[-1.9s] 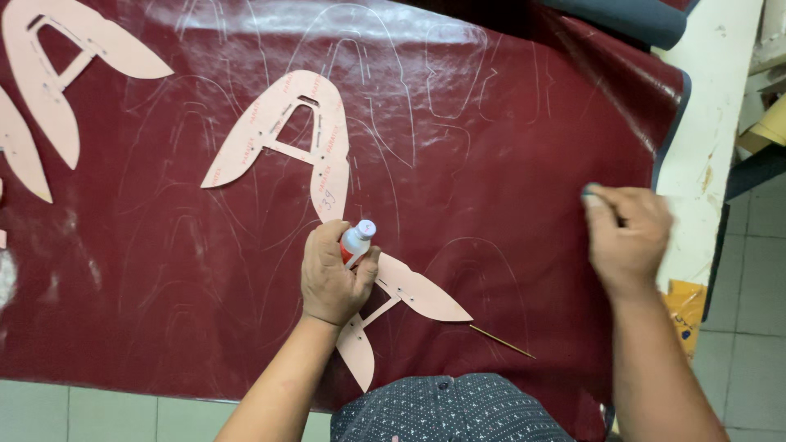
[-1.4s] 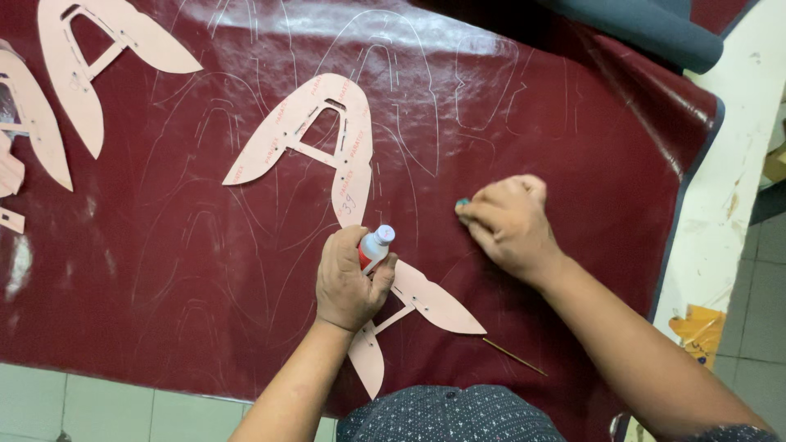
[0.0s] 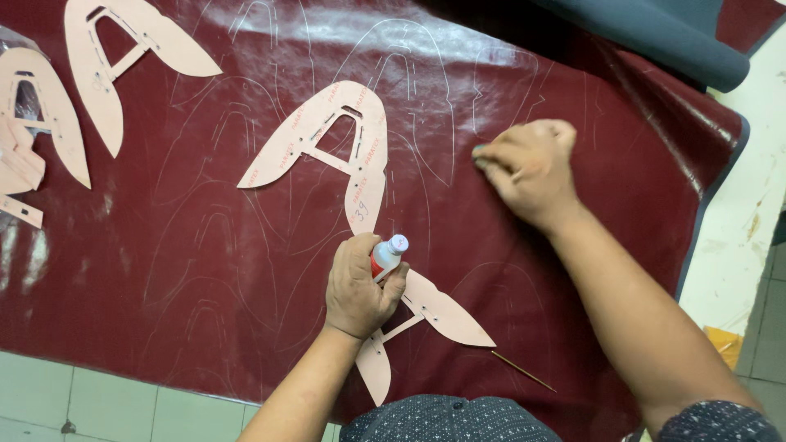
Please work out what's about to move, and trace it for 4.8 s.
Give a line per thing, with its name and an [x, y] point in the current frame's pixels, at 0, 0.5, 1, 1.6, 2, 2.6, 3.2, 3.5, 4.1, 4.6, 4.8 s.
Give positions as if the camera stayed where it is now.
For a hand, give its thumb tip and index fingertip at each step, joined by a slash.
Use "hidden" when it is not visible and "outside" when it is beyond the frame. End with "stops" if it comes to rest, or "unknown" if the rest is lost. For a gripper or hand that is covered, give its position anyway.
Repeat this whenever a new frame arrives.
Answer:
small white bottle with red label: [387, 257] [388, 255] [389, 254] [389, 253] [391, 252] [393, 252] [403, 252] [411, 252] [435, 246] [405, 232] [397, 228]
small teal cloth scrap: [478, 152] [477, 141] [455, 228] [487, 222] [507, 193] [504, 206] [429, 241] [444, 247] [455, 264] [469, 208] [559, 63]
left hand: [406, 265]/[378, 239] [408, 265]/[379, 237] [408, 264]/[380, 238] [409, 262]/[381, 235] [409, 262]/[381, 234] [410, 261]/[382, 235] [416, 265]/[396, 229] [408, 265]/[410, 233] [433, 262]/[452, 235] [426, 245]/[406, 216] [421, 238]/[391, 207]
right hand: [485, 155]/[484, 152] [481, 149]/[481, 146] [471, 227]/[464, 223] [495, 223]/[499, 220] [498, 216]/[497, 211] [507, 218]/[514, 219] [446, 248]/[437, 239] [454, 253]/[444, 243] [467, 253]/[454, 243] [483, 211]/[474, 199] [561, 71]/[563, 66]

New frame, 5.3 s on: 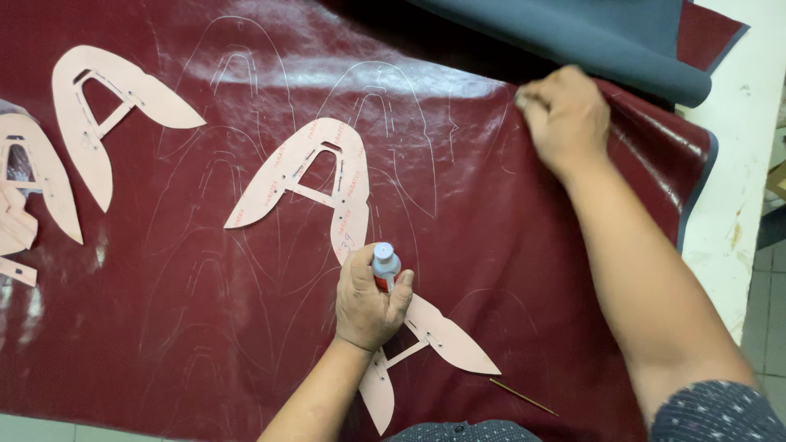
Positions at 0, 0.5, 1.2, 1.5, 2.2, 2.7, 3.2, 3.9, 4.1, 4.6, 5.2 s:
small teal cloth scrap: [521, 93] [520, 118] [487, 159] [481, 162] [544, 87] [560, 74] [567, 84] [570, 103] [573, 109] [572, 124] [544, 171]
right hand: [523, 103]/[524, 98] [522, 123]/[524, 122] [504, 158]/[505, 157] [499, 154]/[503, 160] [540, 95]/[542, 98] [567, 83]/[563, 75] [567, 100]/[565, 103] [571, 115]/[569, 117] [574, 125]/[572, 123] [572, 140]/[570, 139] [561, 172]/[561, 170]

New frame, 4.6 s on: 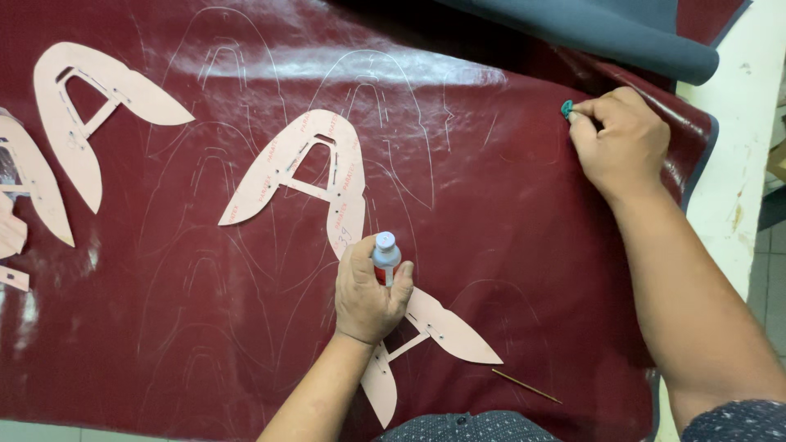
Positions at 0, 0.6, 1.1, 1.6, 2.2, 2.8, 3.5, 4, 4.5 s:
small teal cloth scrap: [567, 108] [540, 156] [569, 125] [560, 128] [545, 145] [506, 161] [527, 111] [506, 101] [470, 145]
right hand: [568, 124]/[566, 123] [558, 157]/[557, 155] [578, 134]/[577, 132] [565, 138]/[568, 145] [537, 158]/[539, 163] [520, 162]/[523, 163] [531, 124]/[532, 125] [503, 115]/[503, 114] [491, 137]/[485, 134]

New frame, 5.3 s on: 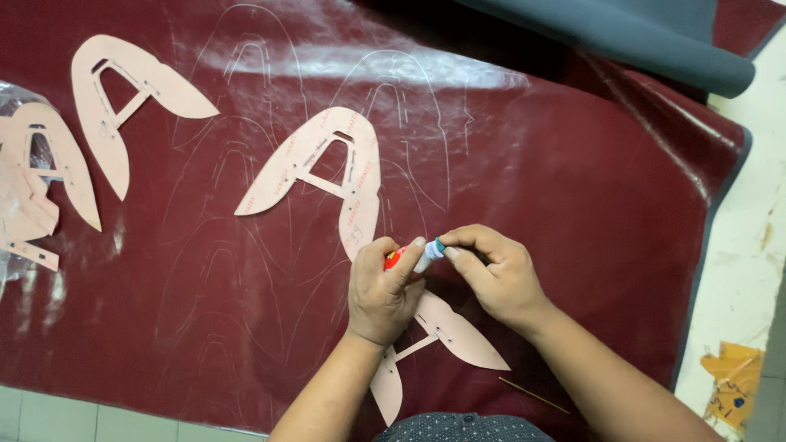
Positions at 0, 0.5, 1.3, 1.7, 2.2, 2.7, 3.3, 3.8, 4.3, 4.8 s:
small white bottle with red label: [411, 257] [436, 259] [388, 245] [391, 245] [394, 245] stops
small teal cloth scrap: [440, 247] [462, 275] [522, 86] [482, 89] [499, 80] [469, 86] [469, 144] [468, 182] [484, 90] [488, 123]
left hand: [418, 280]/[420, 242] [446, 268]/[457, 247] [408, 254]/[379, 227] [411, 255]/[381, 227] [414, 257]/[383, 228] stops
right hand: [457, 254]/[446, 244] [469, 256]/[456, 253] [532, 96]/[532, 96] [498, 89]/[499, 92] [505, 88]/[504, 89] [484, 85]/[482, 88] [481, 145]/[478, 142] [483, 187]/[480, 183] [486, 104]/[485, 106] [487, 141]/[483, 141]

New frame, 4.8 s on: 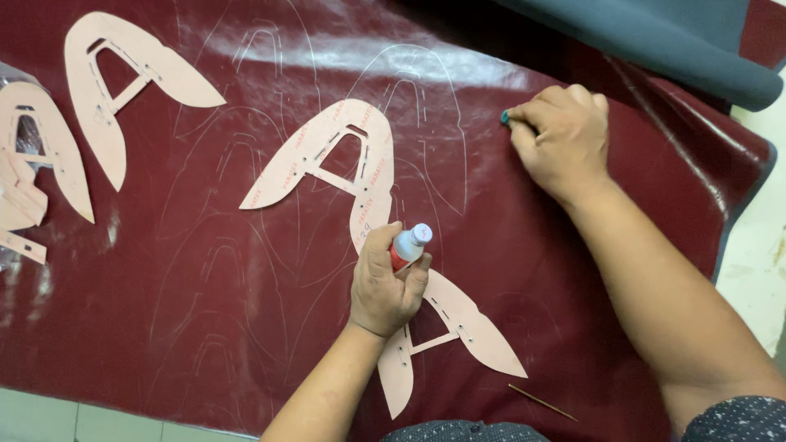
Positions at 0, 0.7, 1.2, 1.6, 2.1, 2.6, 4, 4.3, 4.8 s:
small white bottle with red label: [409, 247] [438, 255] [331, 263] [280, 270] [285, 277] stops
small teal cloth scrap: [505, 118] [586, 275] [495, 323] [340, 280] stops
pink A-shaped pattern template: [434, 343] [434, 343] [434, 343] [434, 343] [436, 336] [412, 348] [531, 257] stops
thin brass marking pen: [542, 401] [542, 401] [545, 387] [547, 377] [549, 365] [489, 361] [605, 290] stops
left hand: [426, 257]/[396, 225] [441, 259]/[427, 224] [353, 257]/[310, 228] [305, 268]/[257, 241] [409, 364]/[383, 313] [370, 358]/[349, 330] [454, 271]/[472, 236] stops
right hand: [503, 136]/[500, 136] [592, 279]/[593, 272] [501, 322]/[493, 308] [499, 370]/[523, 349] [555, 379]/[565, 366] [471, 362]/[476, 332] [580, 289]/[591, 265] stops

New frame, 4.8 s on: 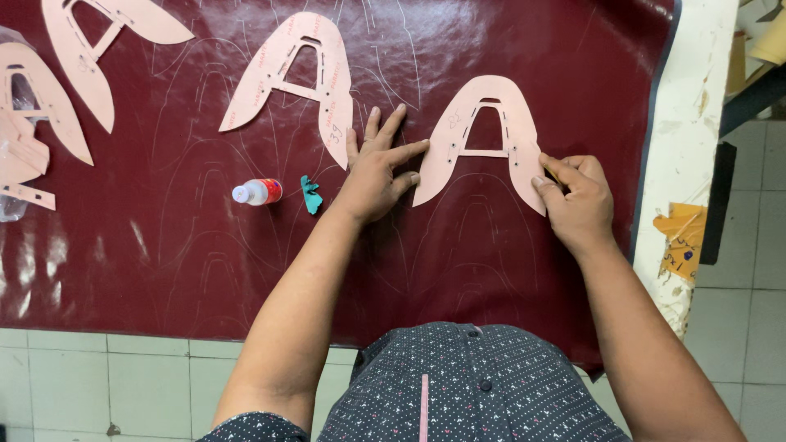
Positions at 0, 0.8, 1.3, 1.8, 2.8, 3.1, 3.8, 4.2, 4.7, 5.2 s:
thin brass marking pen: [553, 176] [554, 176] [554, 177] [553, 177] [549, 175] [548, 143] [417, 179] [414, 182] [474, 77] [551, 116]
left hand: [417, 184]/[428, 146] [419, 185]/[430, 149] [420, 186]/[431, 150] [420, 186]/[431, 151] [488, 203]/[493, 167] [521, 226]/[531, 172] [520, 206]/[535, 169] [521, 204]/[535, 169] [525, 227]/[533, 170] [523, 230]/[533, 172]
right hand: [536, 181]/[542, 159] [536, 183]/[543, 161] [537, 183]/[543, 161] [536, 183]/[543, 161] [536, 183]/[541, 162] [537, 156]/[538, 142] [407, 188]/[413, 186] [409, 187]/[417, 183] [462, 77]/[471, 79] [554, 111]/[557, 116]

